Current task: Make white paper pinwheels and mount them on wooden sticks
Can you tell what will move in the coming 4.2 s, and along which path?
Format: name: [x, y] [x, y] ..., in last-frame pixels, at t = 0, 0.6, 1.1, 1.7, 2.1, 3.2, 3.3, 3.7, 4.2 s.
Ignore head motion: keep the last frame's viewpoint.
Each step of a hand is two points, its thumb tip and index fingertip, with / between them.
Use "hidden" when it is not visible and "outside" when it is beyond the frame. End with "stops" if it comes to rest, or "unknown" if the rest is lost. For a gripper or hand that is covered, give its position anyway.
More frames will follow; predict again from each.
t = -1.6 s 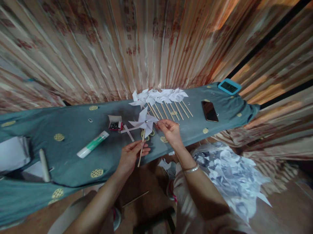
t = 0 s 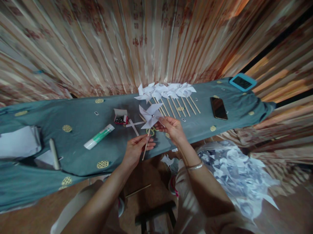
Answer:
white paper pinwheel on a wooden stick: [152, 118] [151, 117] [151, 117] [150, 117] [151, 117] [151, 94] [148, 90] [145, 94] [143, 95]
left hand: [152, 136]/[151, 136] [152, 136]/[150, 136] [152, 135]/[150, 136] [151, 135]/[149, 135] [151, 135]/[150, 136] [139, 140]/[140, 136] [137, 141]/[138, 136] [128, 143]/[131, 139] [122, 145]/[126, 141]
right hand: [158, 117]/[159, 124] [153, 123]/[154, 129] [149, 124]/[151, 130] [150, 123]/[155, 128] [148, 124]/[154, 131] [152, 106]/[155, 111] [152, 102]/[154, 105] [149, 104]/[151, 100] [148, 104]/[151, 99]

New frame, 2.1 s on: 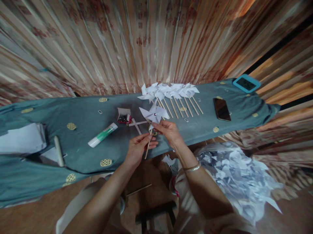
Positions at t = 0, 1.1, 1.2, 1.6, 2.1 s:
white paper pinwheel on a wooden stick: [155, 116] [155, 93] [152, 90] [148, 94] [146, 95]
left hand: [155, 135]/[153, 135] [143, 139]/[144, 135] [141, 140]/[141, 135] [133, 142]/[135, 138] [127, 143]/[130, 139]
right hand: [152, 123]/[157, 130] [156, 106]/[158, 111] [155, 102]/[157, 104] [152, 103]/[154, 99] [151, 104]/[154, 99]

